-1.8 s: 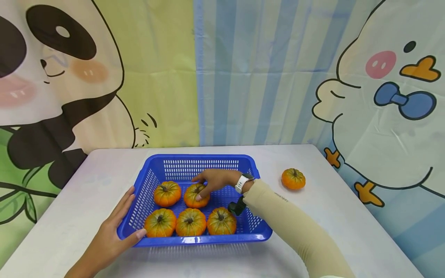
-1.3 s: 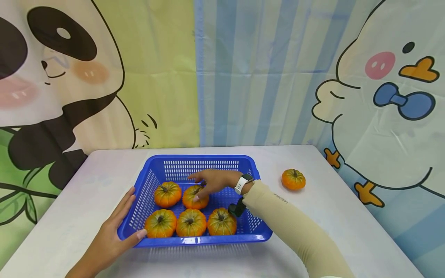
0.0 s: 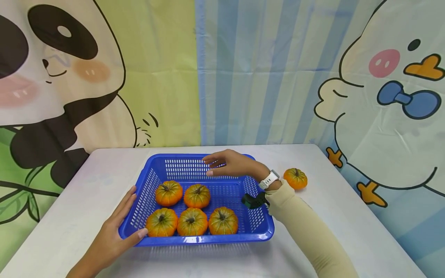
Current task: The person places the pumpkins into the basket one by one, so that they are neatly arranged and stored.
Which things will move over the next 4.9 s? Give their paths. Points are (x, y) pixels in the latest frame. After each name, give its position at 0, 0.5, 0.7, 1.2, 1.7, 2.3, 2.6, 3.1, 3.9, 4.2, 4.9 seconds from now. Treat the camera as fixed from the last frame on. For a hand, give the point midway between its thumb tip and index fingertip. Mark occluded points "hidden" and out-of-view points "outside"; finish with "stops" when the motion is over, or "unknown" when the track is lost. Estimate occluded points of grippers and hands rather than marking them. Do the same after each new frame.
right hand: (203, 169) (212, 166) (217, 165) (232, 162) (246, 163) (264, 163) (275, 161) (294, 157) (307, 164) (300, 169) (294, 170)

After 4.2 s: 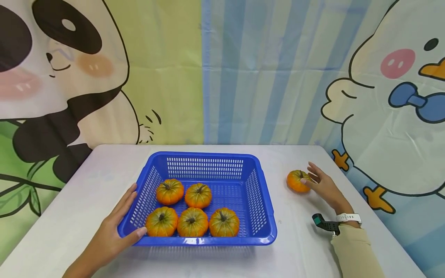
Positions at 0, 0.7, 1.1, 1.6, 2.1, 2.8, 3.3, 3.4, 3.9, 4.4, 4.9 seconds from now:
small orange pumpkin: (299, 181) (299, 182) (298, 183) (298, 183) (293, 177) (283, 170) (275, 166) (273, 167) (263, 165) (251, 162) (238, 164)
right hand: (304, 171) (298, 172) (298, 173) (299, 172) (293, 167) (282, 161) (273, 158) (271, 158) (262, 156) (249, 154) (235, 157)

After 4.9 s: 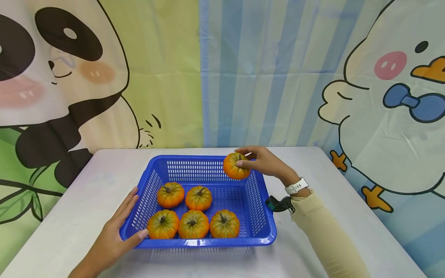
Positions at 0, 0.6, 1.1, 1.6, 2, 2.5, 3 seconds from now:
small orange pumpkin: (237, 166) (227, 172) (220, 184) (223, 192) (224, 196) stops
right hand: (234, 159) (223, 165) (215, 177) (218, 187) (218, 192) (218, 191) (219, 183)

